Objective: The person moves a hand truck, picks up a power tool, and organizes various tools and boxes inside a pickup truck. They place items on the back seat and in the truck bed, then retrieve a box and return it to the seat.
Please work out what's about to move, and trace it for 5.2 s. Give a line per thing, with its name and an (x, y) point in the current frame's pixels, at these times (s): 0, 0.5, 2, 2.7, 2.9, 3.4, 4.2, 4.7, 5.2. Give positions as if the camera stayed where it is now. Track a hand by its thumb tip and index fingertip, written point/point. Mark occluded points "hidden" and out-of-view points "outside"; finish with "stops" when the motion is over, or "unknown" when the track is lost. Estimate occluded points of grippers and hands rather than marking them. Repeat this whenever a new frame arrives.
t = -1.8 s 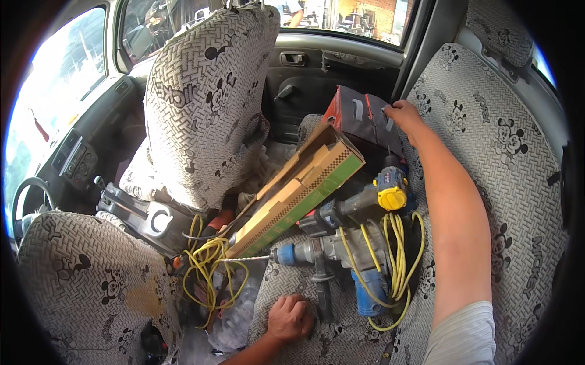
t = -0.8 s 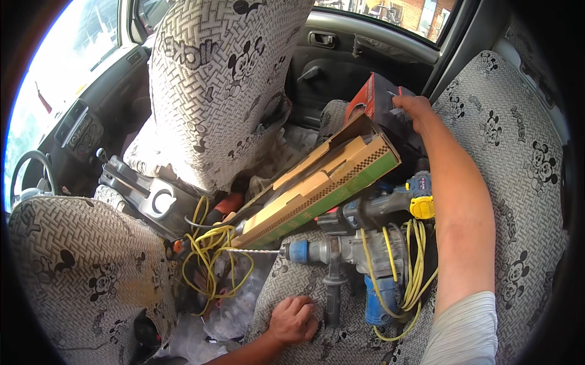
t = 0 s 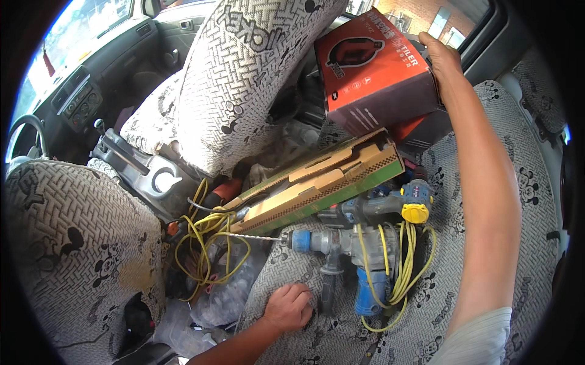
pair of orange and gray tool boxes with handles: (384, 80) (470, 95) outside outside hidden hidden hidden hidden hidden
left hand: (305, 304)/(310, 296) (307, 300)/(310, 294) outside unknown

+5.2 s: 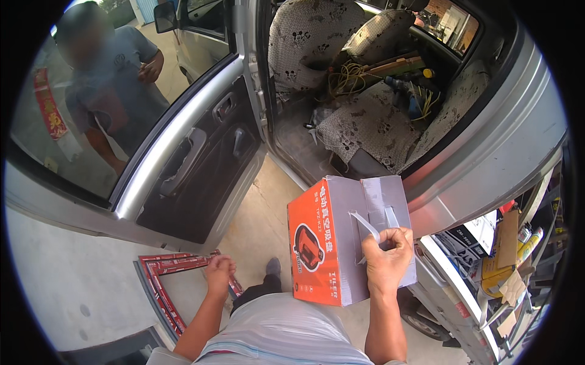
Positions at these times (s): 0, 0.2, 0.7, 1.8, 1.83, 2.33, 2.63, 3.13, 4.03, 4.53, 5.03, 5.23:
pair of orange and gray tool boxes with handles: (346, 239) (339, 236) (312, 211) (353, 104) (356, 103) (374, 110) (375, 110) (373, 111) (376, 111) (404, 58) (423, 47) (432, 40)
left hand: (224, 260)/(227, 259) (258, 240)/(262, 237) (267, 239)/(269, 235) (306, 144)/(302, 142) (309, 141)/(305, 140) (324, 127)/(322, 128) (321, 132)/(318, 134) (316, 138)/(313, 140) (329, 122)/(326, 124) (351, 115)/(344, 118) stops
right hand: (370, 242)/(378, 246) (356, 237)/(365, 241) (324, 218)/(332, 223) (364, 125)/(370, 128) (368, 125)/(374, 128) (385, 137)/(387, 140) (387, 135)/(389, 139) (384, 135)/(386, 140) (385, 135)/(387, 138) (430, 90)/(430, 91) (466, 62)/(462, 66) (467, 44)/(467, 49)

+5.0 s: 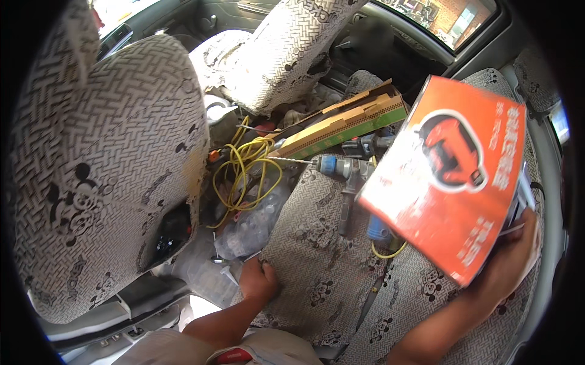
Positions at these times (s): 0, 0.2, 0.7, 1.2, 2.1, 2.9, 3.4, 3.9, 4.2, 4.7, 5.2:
pair of orange and gray tool boxes with handles: (448, 178) (467, 104) (440, 59) (411, 81) (401, 81) (408, 84) (397, 80) stops
left hand: (268, 265)/(260, 257) (266, 268)/(259, 259) (262, 270)/(253, 261) (259, 277)/(247, 268) (262, 278)/(250, 266) (257, 278)/(244, 266) (258, 276)/(248, 266) (270, 264)/(262, 256) (272, 261)/(264, 252) (274, 262)/(266, 254) (217, 338)/(216, 331)
right hand: (533, 208)/(521, 226) (541, 121)/(534, 130) (466, 52)/(469, 60) (418, 67)/(421, 74) (419, 82)/(427, 84) (425, 81)/(423, 89) (442, 97)/(443, 101) (409, 234)/(411, 230) (306, 292)/(308, 286) (305, 302)/(309, 293) (306, 293)/(313, 283)

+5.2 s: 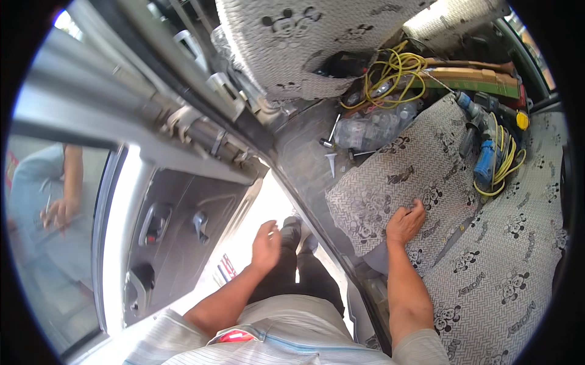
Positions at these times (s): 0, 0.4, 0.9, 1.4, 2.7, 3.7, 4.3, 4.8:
silver truck rear door: (133, 233) (133, 233) (132, 255) (128, 254) (170, 266) (307, 272) stops
left hand: (276, 230)/(275, 223) (207, 294)/(211, 291) (169, 307)/(174, 301) (159, 305)/(153, 298) (184, 323)/(185, 320) (287, 338)/(288, 328) (250, 319)/(252, 318) (252, 314)/(255, 314)
right hand: (408, 209)/(417, 200) (409, 202)/(420, 196) (337, 261)/(344, 252) (290, 316)/(294, 313) outside outside stops

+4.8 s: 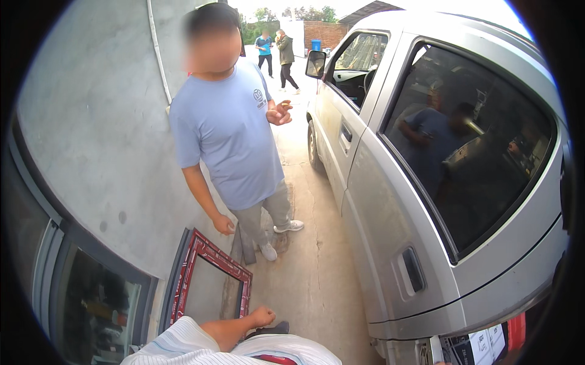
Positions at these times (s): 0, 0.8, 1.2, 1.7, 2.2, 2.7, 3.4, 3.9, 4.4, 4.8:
left hand: (273, 317)/(272, 321) (273, 335)/(274, 334) (275, 333)/(275, 332) (276, 331)/(275, 330) (275, 329)/(274, 329) (271, 322)/(268, 322) (302, 338)/(299, 337) (305, 338)/(303, 337) (280, 326)/(276, 328) (291, 327)/(287, 327)
right hand: (447, 362)/(448, 363) (448, 363)/(447, 363) (446, 364)/(446, 364) (445, 364)/(446, 364) (444, 362)/(445, 363) (439, 363)/(440, 363) (437, 364)/(440, 361) (438, 363)/(438, 363) outside outside

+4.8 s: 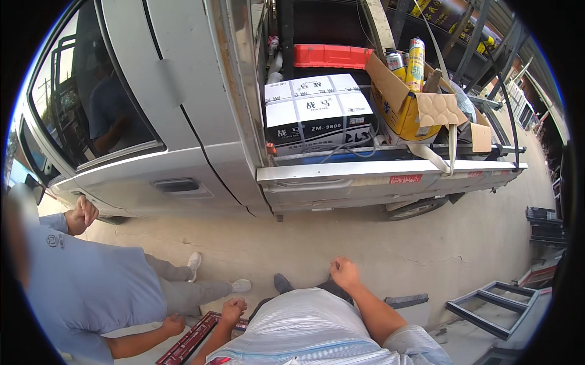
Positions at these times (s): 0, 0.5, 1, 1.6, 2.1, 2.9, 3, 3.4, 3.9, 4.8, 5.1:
left hand: (243, 300)/(245, 302) (295, 257)/(295, 256) (396, 166)/(393, 157) (401, 152)/(393, 153) (410, 132)/(399, 138) (434, 145)/(426, 153) (437, 145)/(428, 154) (442, 144)/(434, 153) stops
right hand: (333, 265)/(333, 263) (370, 280)/(369, 280) (388, 299)/(385, 300) (413, 273)/(411, 275) (436, 262)/(433, 266) (479, 201)/(476, 199) (487, 181)/(485, 178) (480, 153)/(479, 150) (479, 154)/(478, 151) (482, 155)/(480, 154) (483, 157)/(481, 156)

